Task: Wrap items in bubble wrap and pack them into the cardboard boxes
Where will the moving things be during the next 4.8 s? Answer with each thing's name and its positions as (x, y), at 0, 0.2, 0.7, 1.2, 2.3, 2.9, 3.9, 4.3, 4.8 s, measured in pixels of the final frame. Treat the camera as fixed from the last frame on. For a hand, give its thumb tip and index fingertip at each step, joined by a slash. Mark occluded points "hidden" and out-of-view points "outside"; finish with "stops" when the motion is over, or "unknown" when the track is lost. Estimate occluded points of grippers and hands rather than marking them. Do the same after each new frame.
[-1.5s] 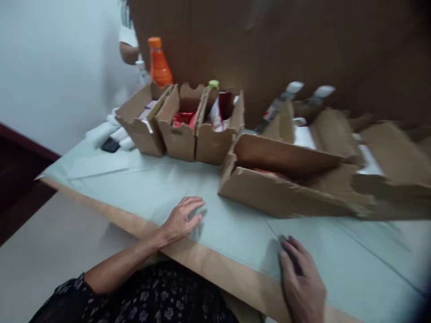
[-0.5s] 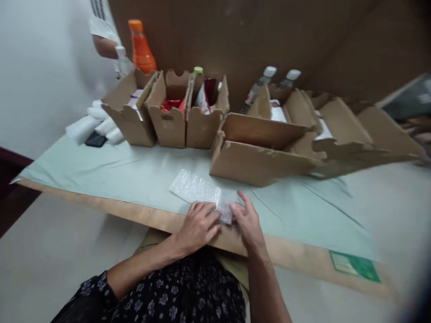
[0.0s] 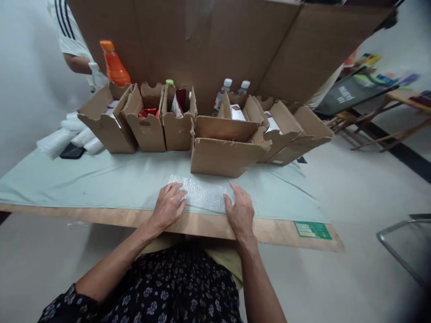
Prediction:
clear bubble wrap sheet: (201, 194) (193, 192) (198, 193) (200, 190) (179, 171) (174, 174) (176, 177) (176, 178) (192, 188)
left hand: (183, 199)/(189, 194) (183, 199)/(189, 195) (170, 188)/(169, 181) (171, 189)/(170, 185) (174, 192)/(173, 179) (171, 198)/(176, 192) (171, 186)/(172, 181) (167, 189)/(162, 178) (186, 197)/(192, 192)
right hand: (223, 194)/(224, 184) (196, 199)/(191, 191) (234, 196)/(234, 189) (220, 205)/(219, 197) (197, 202)/(190, 191) (186, 196)/(180, 193) (186, 191)/(182, 184) (186, 183)/(181, 181) (194, 197)/(190, 186)

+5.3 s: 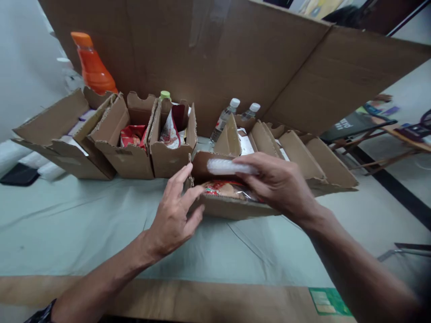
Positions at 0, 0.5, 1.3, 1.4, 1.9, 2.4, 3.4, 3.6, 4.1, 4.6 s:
clear bubble wrap sheet: (229, 167) (217, 173) (202, 181) (202, 181) (185, 145) (187, 168) (188, 189) (219, 176) (222, 173) (214, 136)
cardboard box with orange snack bag: (232, 192) (235, 186) (235, 197) (236, 198) (260, 182) (366, 85) (212, 232) (233, 215) (232, 203) (210, 143)
left hand: (197, 204)/(206, 191) (198, 202)/(205, 200) (207, 220)/(194, 183) (207, 224)/(194, 185) (167, 218)/(172, 186) (161, 149)/(181, 87) (181, 243)/(167, 210) (212, 258)/(198, 214) (200, 243)/(199, 212) (189, 194)/(183, 179)
right hand: (242, 170)/(232, 164) (201, 183)/(200, 190) (256, 219)/(258, 199) (257, 222)/(259, 202) (351, 251)/(327, 221) unknown

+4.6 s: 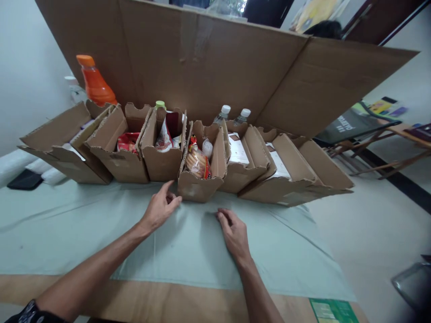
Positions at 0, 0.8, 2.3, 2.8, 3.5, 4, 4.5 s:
clear bubble wrap sheet: hidden hidden hidden hidden (108, 255) (162, 274) (183, 262)
cardboard box with red and white pouch: (165, 146) (165, 146) (231, 198) (226, 199) stops
left hand: (181, 196)/(177, 182) (166, 243)/(175, 234) (185, 217)/(186, 191) (51, 185)/(52, 176) (79, 282)/(103, 260) (99, 265)/(124, 246) (116, 255)/(117, 230)
right hand: (219, 210)/(215, 209) (201, 205)/(196, 195) (247, 225)/(256, 213) unknown

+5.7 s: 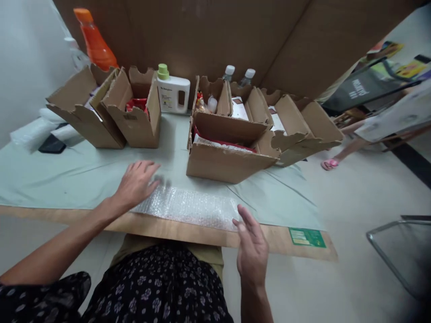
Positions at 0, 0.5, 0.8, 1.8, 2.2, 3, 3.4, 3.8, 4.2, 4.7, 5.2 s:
clear bubble wrap sheet: (187, 207) (196, 206) (192, 205) (181, 205) (175, 200) (171, 189) (170, 190) (171, 192) (170, 183) (199, 209) (236, 123)
left hand: (160, 182)/(165, 172) (155, 206)/(161, 191) (148, 198)/(146, 191) (163, 166)/(170, 150) (159, 228)/(171, 208) (163, 203)/(167, 195) (163, 202)/(167, 193) (162, 198)/(166, 188) (157, 192)/(154, 183) (189, 211)/(197, 204) (221, 128)/(225, 121)
right hand: (240, 218)/(241, 203) (234, 218)/(231, 206) (232, 204)/(234, 197) (190, 228)/(197, 204) (192, 213)/(188, 203) (184, 203)/(180, 197) (180, 200)/(175, 193) (179, 199)/(175, 190) (179, 189)/(174, 184) (205, 213)/(198, 202) (243, 125)/(245, 121)

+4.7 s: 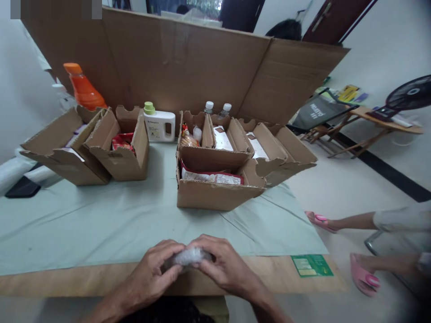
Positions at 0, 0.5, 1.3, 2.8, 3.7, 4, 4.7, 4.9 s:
clear bubble wrap sheet: (189, 257) (218, 157) (210, 173) (196, 142) (134, 184) (122, 192) (139, 178) (150, 162)
cardboard box with red and white pouch: (217, 182) (217, 182) (217, 182) (198, 170) (138, 201) (125, 201) (146, 178) (159, 163)
left hand: (179, 260)/(187, 249) (205, 162)/(208, 155) (204, 164)/(203, 166) (136, 193)/(140, 193) (129, 256)/(109, 235) (129, 269)/(111, 245) (152, 247)/(158, 228) (163, 217)/(169, 203)
right hand: (196, 262)/(188, 247) (225, 159)/(226, 155) (221, 167)/(220, 173) (257, 200)/(259, 199) (190, 197)/(184, 171) (171, 184)/(166, 159) (172, 173)/(172, 157) (183, 177)/(178, 173)

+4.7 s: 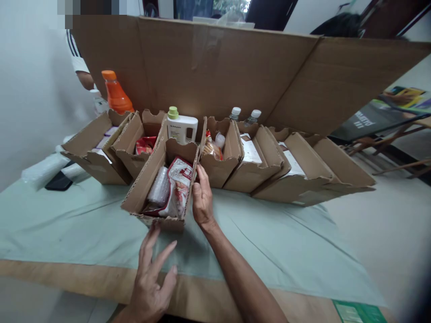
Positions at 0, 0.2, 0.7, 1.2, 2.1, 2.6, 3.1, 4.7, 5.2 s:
clear bubble wrap sheet: (159, 186) (170, 169) (174, 150) stops
clear bubble wrap sheet: hidden hidden hidden hidden hidden hidden hidden (72, 166) (139, 234)
cardboard box with red and white pouch: (166, 187) (179, 170) (184, 158) (181, 157) stops
cardboard box with red snack packets: (141, 144) (141, 144) (141, 144) (141, 145) (134, 215) (151, 208) (266, 230) (256, 205) (256, 205)
left hand: (167, 261)/(175, 242) (180, 229)/(187, 215) (152, 169)/(153, 147) (134, 155)/(141, 155) (185, 261)/(209, 252) (108, 198)/(119, 182) (179, 215)/(169, 193) (72, 164)/(68, 164) (124, 238)/(127, 245)
right hand: (194, 184)/(194, 167) (202, 188)/(197, 182) (198, 192)/(199, 186) (182, 166)/(181, 166) (224, 201)/(222, 192) (168, 278)/(196, 229) (274, 257)/(279, 239) unknown

